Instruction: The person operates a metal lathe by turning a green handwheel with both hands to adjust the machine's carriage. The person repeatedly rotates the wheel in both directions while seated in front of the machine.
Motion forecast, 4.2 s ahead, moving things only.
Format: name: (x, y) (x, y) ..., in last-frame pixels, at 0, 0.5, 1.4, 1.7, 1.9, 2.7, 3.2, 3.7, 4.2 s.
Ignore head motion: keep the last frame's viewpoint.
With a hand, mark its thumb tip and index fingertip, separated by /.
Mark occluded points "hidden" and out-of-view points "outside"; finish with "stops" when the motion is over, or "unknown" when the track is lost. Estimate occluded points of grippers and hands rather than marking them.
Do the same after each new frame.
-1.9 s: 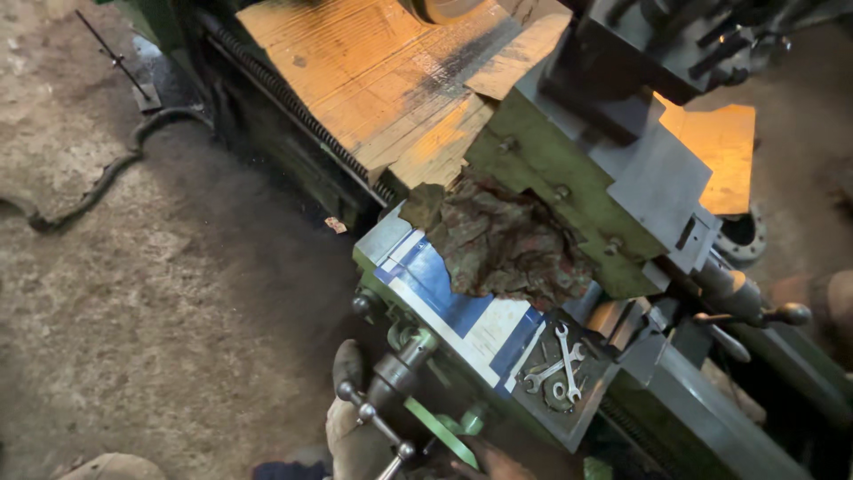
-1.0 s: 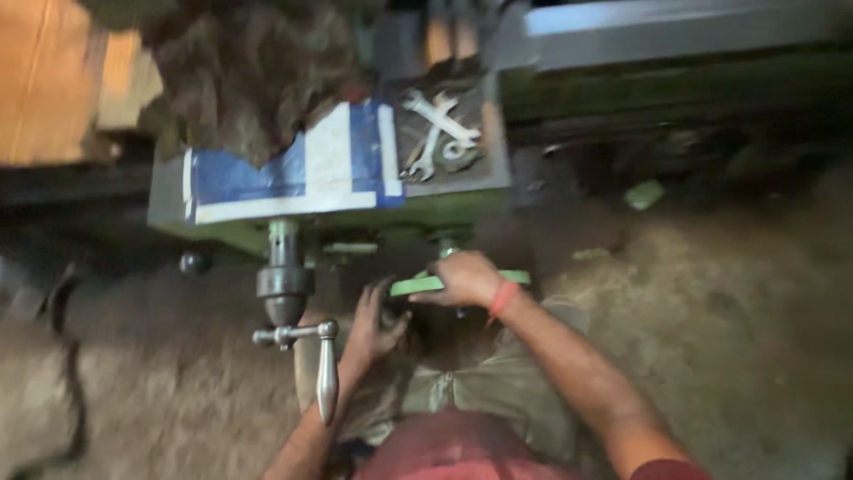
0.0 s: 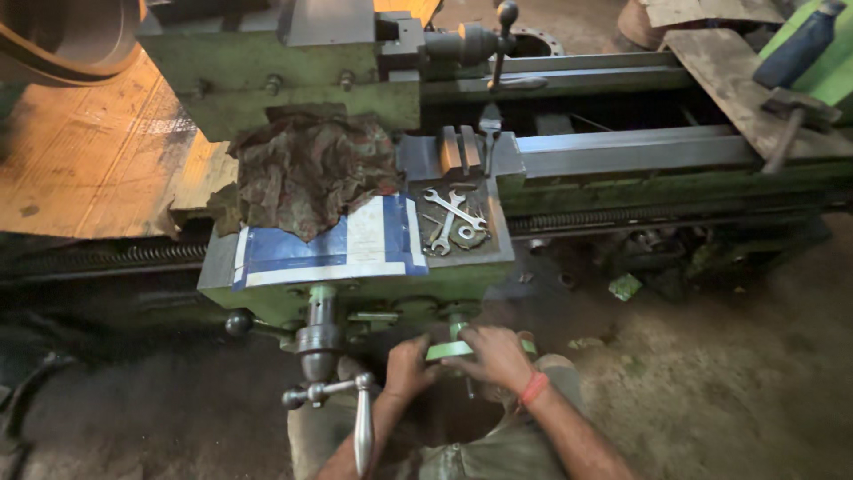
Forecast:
green handwheel: (469, 351) (474, 349) (478, 324) (478, 324) (478, 324) (474, 378) (493, 385) (492, 388) (476, 363)
left hand: (446, 362)/(432, 344) (460, 365)/(447, 345) outside outside outside outside outside outside outside
right hand: (445, 364)/(466, 344) (463, 361)/(482, 341) unknown

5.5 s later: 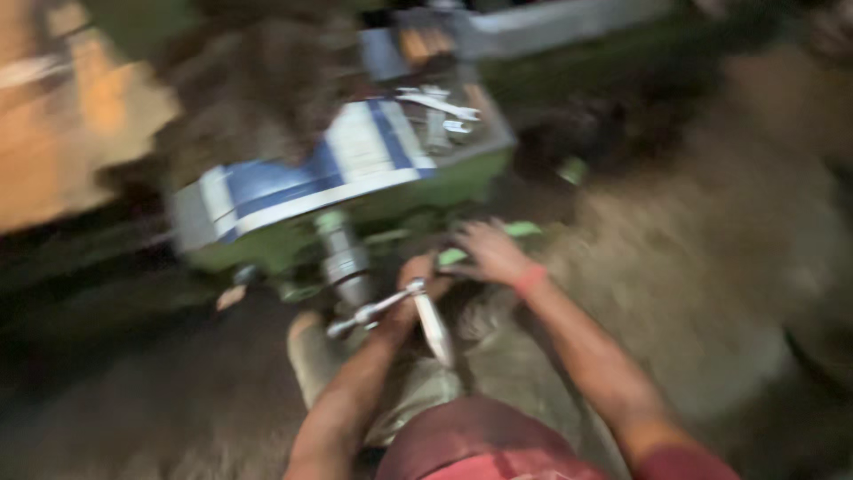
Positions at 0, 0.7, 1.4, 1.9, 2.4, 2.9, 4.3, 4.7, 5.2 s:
green handwheel: (485, 245) (487, 246) (484, 247) (477, 250) (476, 252) (476, 253) stops
left hand: (455, 272)/(444, 248) (456, 277)/(441, 257) (454, 274)/(438, 257) (405, 239)/(442, 261) (392, 232)/(417, 258) (392, 234)/(410, 252) (447, 280)/(433, 264) stops
right hand: (444, 269)/(448, 231) (454, 269)/(472, 231) (451, 269)/(470, 235) (446, 271)/(464, 236) (446, 275)/(463, 239) (441, 278)/(459, 242) (444, 275)/(458, 239) (451, 276)/(469, 242) (450, 277)/(466, 241)

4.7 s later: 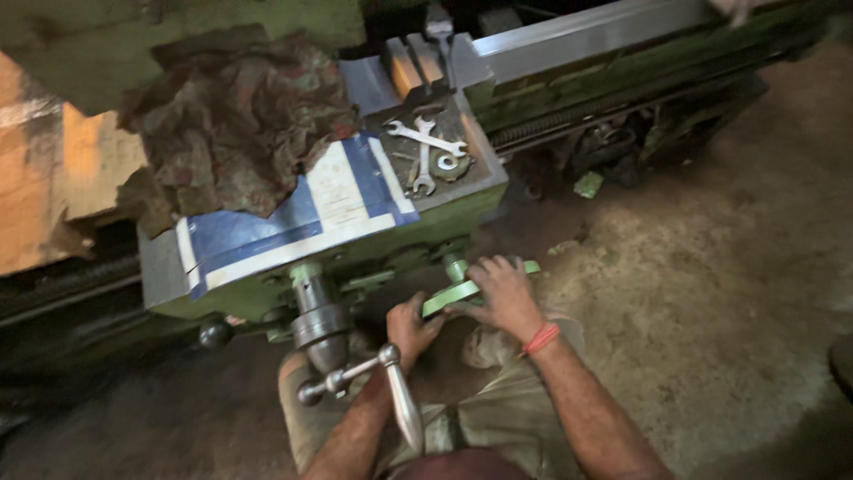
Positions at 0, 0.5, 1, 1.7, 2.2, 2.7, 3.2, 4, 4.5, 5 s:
right hand: (449, 311)/(469, 273) (448, 311)/(466, 272) (455, 303)/(473, 265) (459, 302)/(476, 262) (457, 298)/(474, 257) (456, 294)/(473, 255) (455, 294)/(473, 254) (448, 298)/(462, 256) (443, 304)/(459, 264) (439, 307)/(456, 268)

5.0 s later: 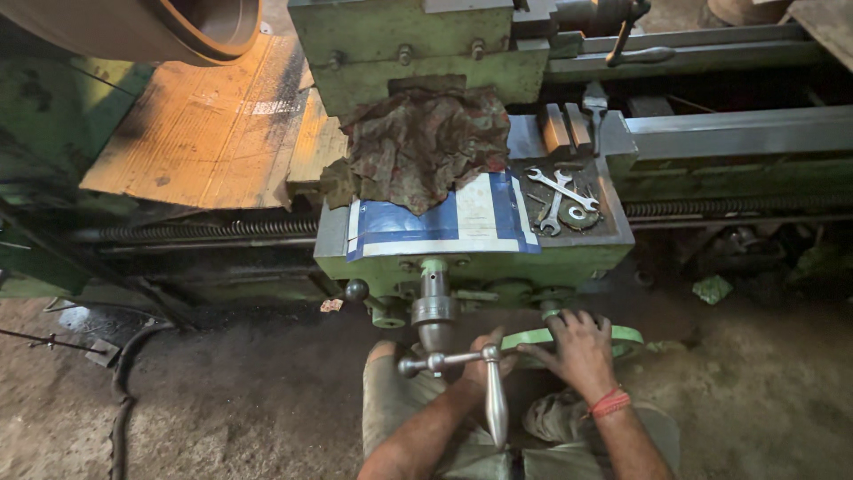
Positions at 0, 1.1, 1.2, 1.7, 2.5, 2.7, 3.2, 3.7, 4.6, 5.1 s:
left hand: (520, 350)/(510, 333) (516, 352)/(506, 327) (515, 352)/(506, 327) (513, 357)/(505, 330) (530, 356)/(524, 319) (530, 354)/(524, 319) (513, 356)/(506, 323) (511, 354)/(504, 327) stops
right hand: (523, 350)/(549, 319) (518, 354)/(547, 325) (517, 354)/(547, 325) (516, 354)/(546, 327) (519, 348)/(542, 314) (515, 346)/(535, 303) (529, 352)/(553, 323) (533, 352)/(559, 322) (550, 331)/(556, 328) (546, 339)/(555, 328)

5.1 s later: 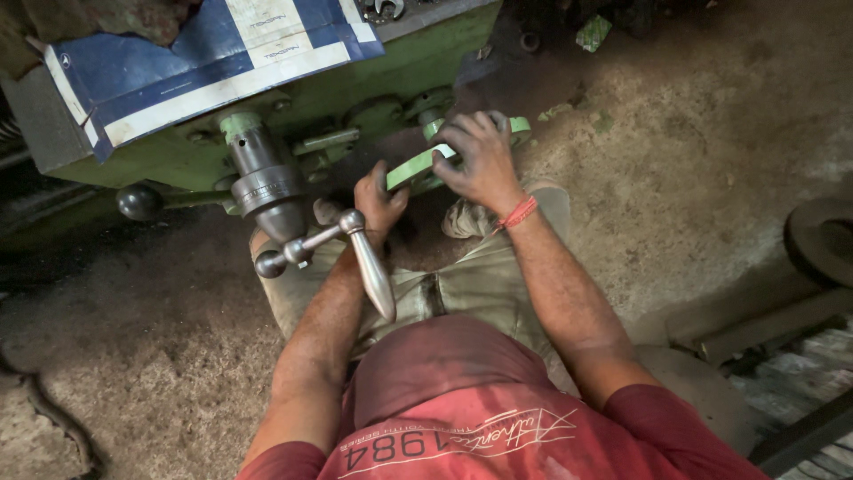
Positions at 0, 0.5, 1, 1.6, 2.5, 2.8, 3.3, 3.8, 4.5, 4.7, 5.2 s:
left hand: (406, 185)/(390, 159) (407, 183)/(391, 162) (408, 184)/(389, 157) (410, 181)/(389, 152) (401, 186)/(384, 166) (398, 188)/(384, 173) (396, 189)/(382, 175) (399, 188)/(388, 160) (412, 187)/(393, 173) (415, 188)/(397, 174) (433, 178)/(414, 159)
right hand: (436, 158)/(442, 141) (434, 159)/(439, 142) (432, 157)/(436, 146) (413, 177)/(437, 143) (404, 180)/(428, 147) (402, 181)/(425, 149) (397, 184)/(421, 149) (393, 183)/(412, 150) (425, 179)/(444, 143) (426, 179)/(447, 141) (442, 168)/(463, 136)

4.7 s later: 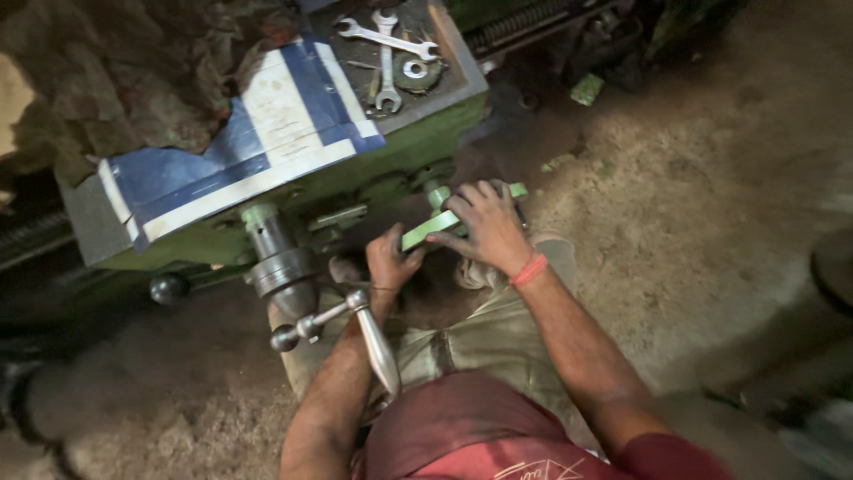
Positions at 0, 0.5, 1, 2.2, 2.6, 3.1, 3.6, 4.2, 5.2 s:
green handwheel: (461, 215) (471, 203) (473, 197) (461, 209) (459, 210) (463, 211) stops
left hand: (424, 246)/(406, 233) (440, 235)/(421, 218) (441, 232)/(423, 210) (427, 242)/(405, 212) (420, 239)/(403, 229) (424, 241)/(406, 232) stops
right hand: (432, 240)/(451, 204) (448, 228)/(466, 197) (450, 222)/(467, 189) (430, 237)/(448, 202) (422, 239)/(438, 202) stops

